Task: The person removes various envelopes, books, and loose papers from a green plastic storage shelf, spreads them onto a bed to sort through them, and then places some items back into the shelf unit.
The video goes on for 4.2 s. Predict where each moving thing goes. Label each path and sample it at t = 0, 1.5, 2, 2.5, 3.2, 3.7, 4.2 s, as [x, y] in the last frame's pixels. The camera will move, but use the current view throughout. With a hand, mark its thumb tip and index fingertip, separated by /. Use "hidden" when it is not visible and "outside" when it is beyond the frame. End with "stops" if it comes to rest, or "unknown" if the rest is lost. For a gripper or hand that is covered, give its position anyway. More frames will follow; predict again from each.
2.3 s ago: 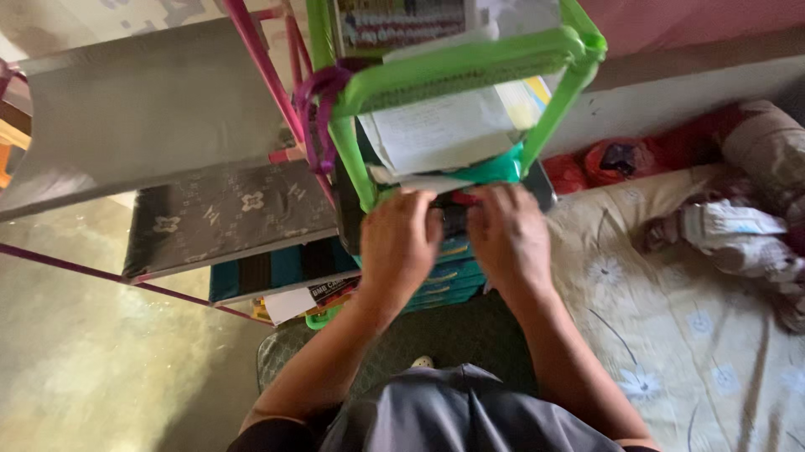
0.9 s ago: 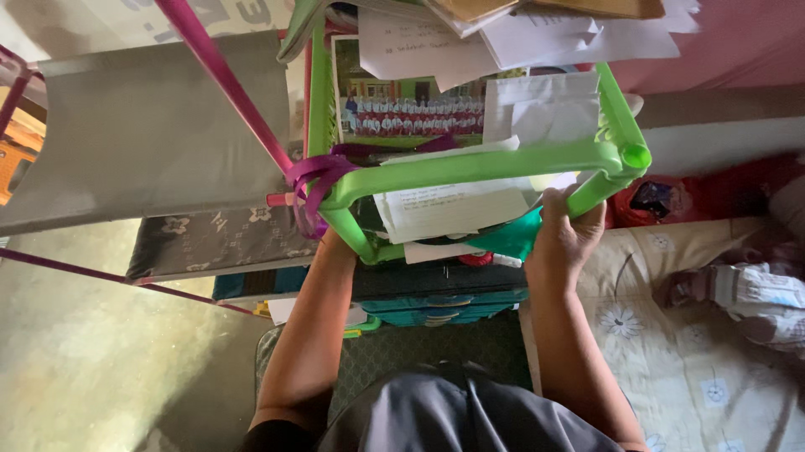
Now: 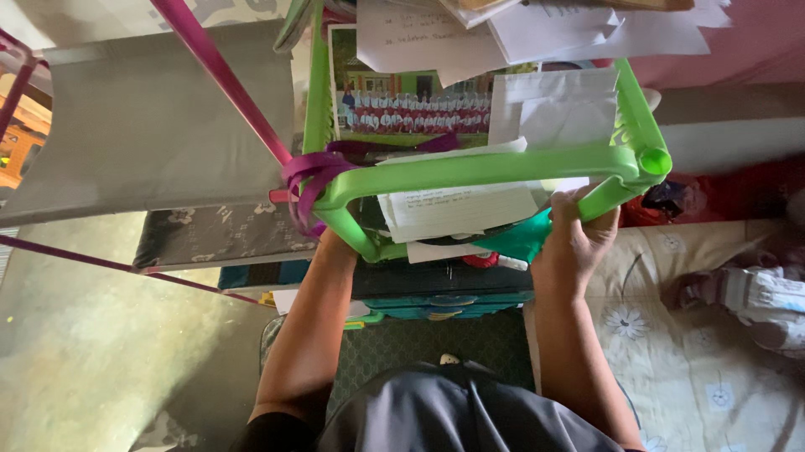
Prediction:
green plastic tiered rack: [478, 163] [393, 233] stops
yellow-brown envelope: [591, 5] hidden hidden hidden [767, 413] outside outside
brown envelope: [484, 9] hidden hidden hidden [575, 279] [687, 348] [752, 380]
clear plastic sleeve: hidden hidden hidden hidden [671, 383] [748, 433] outside
green textbook: hidden hidden hidden [339, 134] [512, 342] [615, 357] [685, 372]
stack of white printed papers: [541, 34] hidden hidden [477, 231] outside outside outside
left hand: [362, 172]/[378, 165] [329, 259]/[325, 258] [347, 297]/[374, 294] [364, 263]/[442, 204] [603, 365]/[655, 377] [654, 376]/[693, 385] [706, 381]/[740, 400]

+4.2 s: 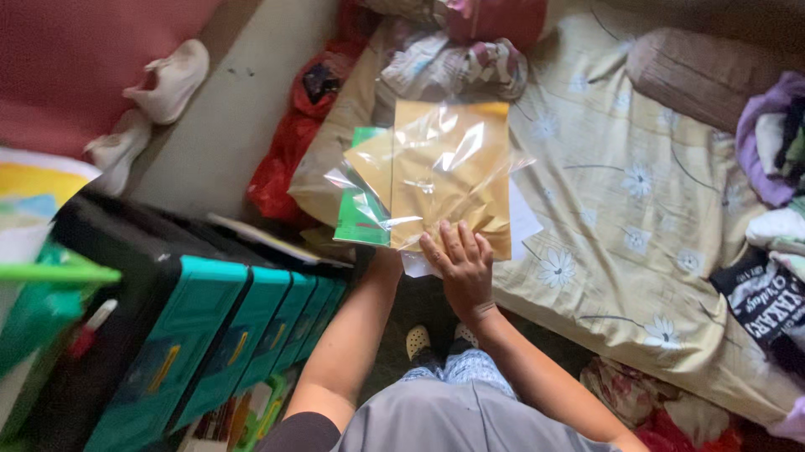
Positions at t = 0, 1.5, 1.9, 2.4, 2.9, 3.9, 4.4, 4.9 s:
yellow-brown envelope: [450, 176] [477, 191] [483, 191] [483, 186] [476, 181] [471, 159] [441, 165] [428, 153]
brown envelope: [371, 166] [434, 182] [443, 179] [451, 170] hidden hidden [471, 169] [468, 112]
clear plastic sleeve: [430, 176] [467, 186] [455, 179] [459, 173] [466, 162] [485, 117] [468, 130] [423, 127]
green textbook: [362, 201] [436, 163] stops
stack of white printed papers: [521, 220] [481, 195] stops
left hand: [383, 187]/[408, 173] [436, 208]/[433, 208] [433, 212]/[434, 210] [431, 209]/[438, 208] [431, 198]/[442, 198] [479, 213]/[461, 178] [438, 187]/[447, 197] [425, 180]/[426, 181]
right hand: [442, 255]/[425, 236] [467, 213]/[473, 218] [471, 212]/[476, 209] [448, 212]/[457, 206] [465, 205]/[466, 205] [476, 165]/[480, 163] [489, 165]/[489, 171] [448, 166]/[466, 137]

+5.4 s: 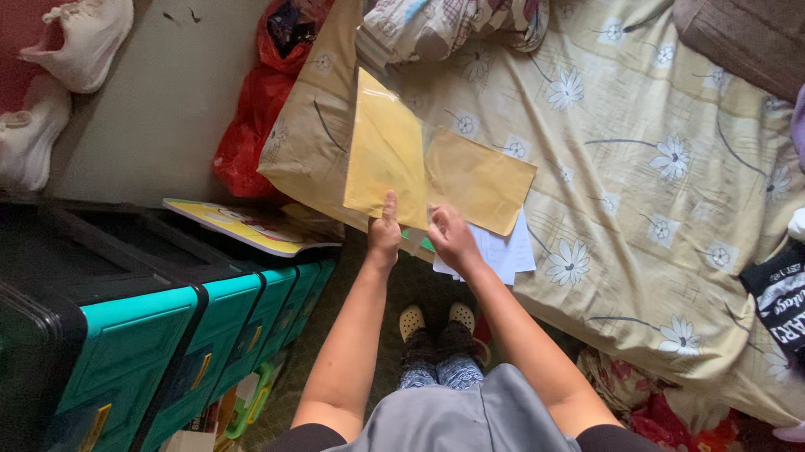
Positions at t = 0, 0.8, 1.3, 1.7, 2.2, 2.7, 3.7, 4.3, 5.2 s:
yellow-brown envelope: [386, 153] [431, 174] [414, 166] [410, 199] [417, 228] [379, 191] [394, 204] stops
brown envelope: [481, 181] [481, 181] [481, 181] [481, 181] [481, 181] [481, 181] [419, 177] [360, 175] [360, 175]
clear plastic sleeve: [390, 144] [429, 173] [415, 160] [411, 198] [418, 222] [385, 194] [353, 167] hidden hidden
green textbook: [425, 242] [425, 242] [425, 242] [425, 242] [425, 242] [425, 242] [425, 242] [425, 242] [484, 203]
left hand: [390, 196]/[395, 188] [424, 228]/[433, 227] [424, 202]/[414, 184] [382, 209]/[384, 199] [357, 192]/[361, 187] [361, 214]/[344, 202] [387, 204]/[389, 199] [365, 222]/[370, 234] [442, 232]/[437, 226]
right hand: [436, 217]/[438, 214] [463, 192]/[446, 194] [434, 210]/[435, 198] [433, 203]/[457, 185] [458, 215]/[453, 199] [410, 205]/[418, 192] [420, 221]/[414, 217] [469, 243]/[503, 230] [515, 222]/[512, 221]

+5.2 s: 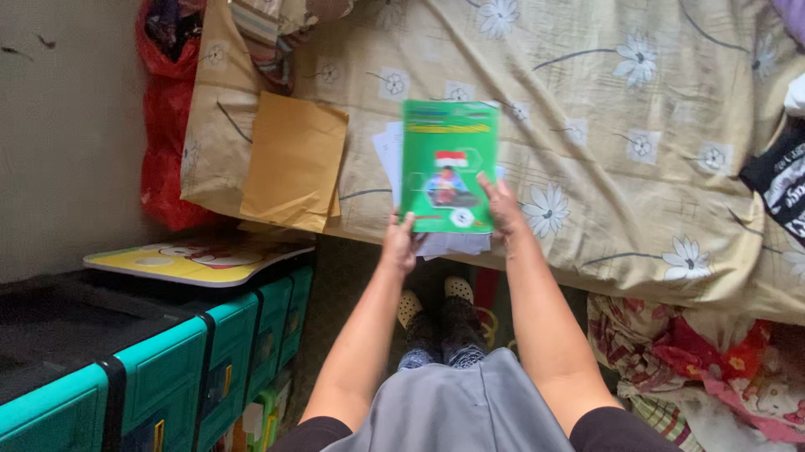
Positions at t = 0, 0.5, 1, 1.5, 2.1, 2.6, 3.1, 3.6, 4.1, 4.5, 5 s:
green textbook: [449, 167] [578, 183] [640, 388] stops
stack of white printed papers: [434, 239] [429, 165] [406, 169] [429, 183] [432, 187] [460, 335] stops
left hand: [408, 214]/[403, 207] [394, 219]/[377, 207] [403, 231]/[390, 221] [386, 214]/[377, 194] [391, 222]/[382, 197] [385, 255]/[359, 226] outside outside outside outside outside
right hand: [488, 181]/[486, 179] [598, 209]/[611, 195] [465, 198]/[480, 179] [460, 233]/[476, 228] [448, 203]/[462, 200] [395, 264]/[397, 243] outside outside outside outside outside

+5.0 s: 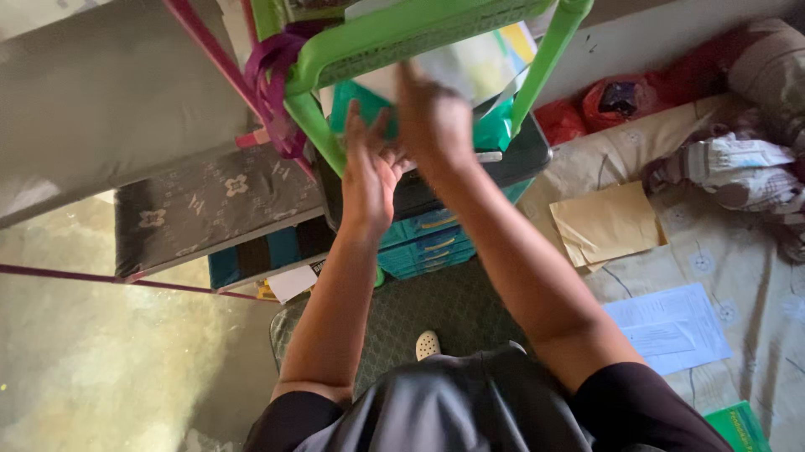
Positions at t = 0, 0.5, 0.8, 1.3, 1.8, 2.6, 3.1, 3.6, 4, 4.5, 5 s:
black solar system poster: hidden hidden hidden hidden hidden [570, 136] [574, 151] [596, 176] [613, 189] [695, 224] [791, 286]
handwritten sheets with colorful drawing: [447, 75] [418, 97] [416, 117] [419, 132] [430, 141] [496, 242] [493, 256] [516, 293] [548, 294] [615, 296] [774, 321]
left hand: [352, 127]/[352, 102] [358, 121]/[361, 100] [401, 143]/[375, 125] [414, 168]/[369, 144] [438, 197]/[377, 165] [411, 230]/[412, 204] [378, 193]/[365, 165] [391, 164]/[353, 137] [393, 148]/[330, 127] [366, 102]/[321, 89] [586, 241]/[607, 239]
right hand: [407, 89]/[412, 75] [409, 155]/[417, 142] [434, 200]/[450, 190] [518, 119]/[505, 132] [493, 169]/[518, 123] [566, 241]/[579, 184] [551, 203]/[559, 150] [577, 243]/[583, 182] [601, 252]/[609, 191] [674, 265]/[680, 213] [726, 307]/[752, 279]

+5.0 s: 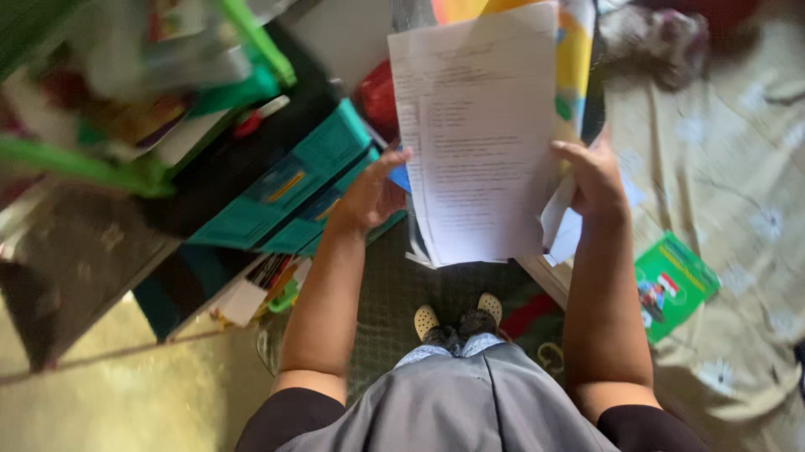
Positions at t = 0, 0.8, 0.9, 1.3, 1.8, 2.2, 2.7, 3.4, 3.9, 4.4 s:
black solar system poster: [585, 100] [639, 140] [636, 147] [614, 172] [617, 176] [644, 189] [675, 210] [616, 157] [527, 106] [506, 106]
handwritten sheets with colorful drawing: [481, 138] [763, 73] [748, 78] [711, 96] [697, 102] [666, 102] [640, 106] [682, 51] [682, 51] [655, 52]
left hand: [397, 147]/[428, 136] [568, 156]/[569, 142] [571, 158]/[570, 147] [561, 170]/[555, 163] [566, 170]/[553, 159] [547, 162]/[540, 157] [529, 163]/[518, 150] [556, 154]/[554, 143] [495, 122]/[491, 100] [511, 150]/[507, 136]
right hand: [560, 147]/[575, 111] [665, 200]/[677, 181] [658, 208]/[669, 195] [632, 209]/[646, 201] [637, 205]/[629, 210] [644, 210]/[644, 209] [692, 237]/[697, 237] [636, 193]/[638, 189] [543, 147]/[548, 141] [546, 139]/[551, 137]

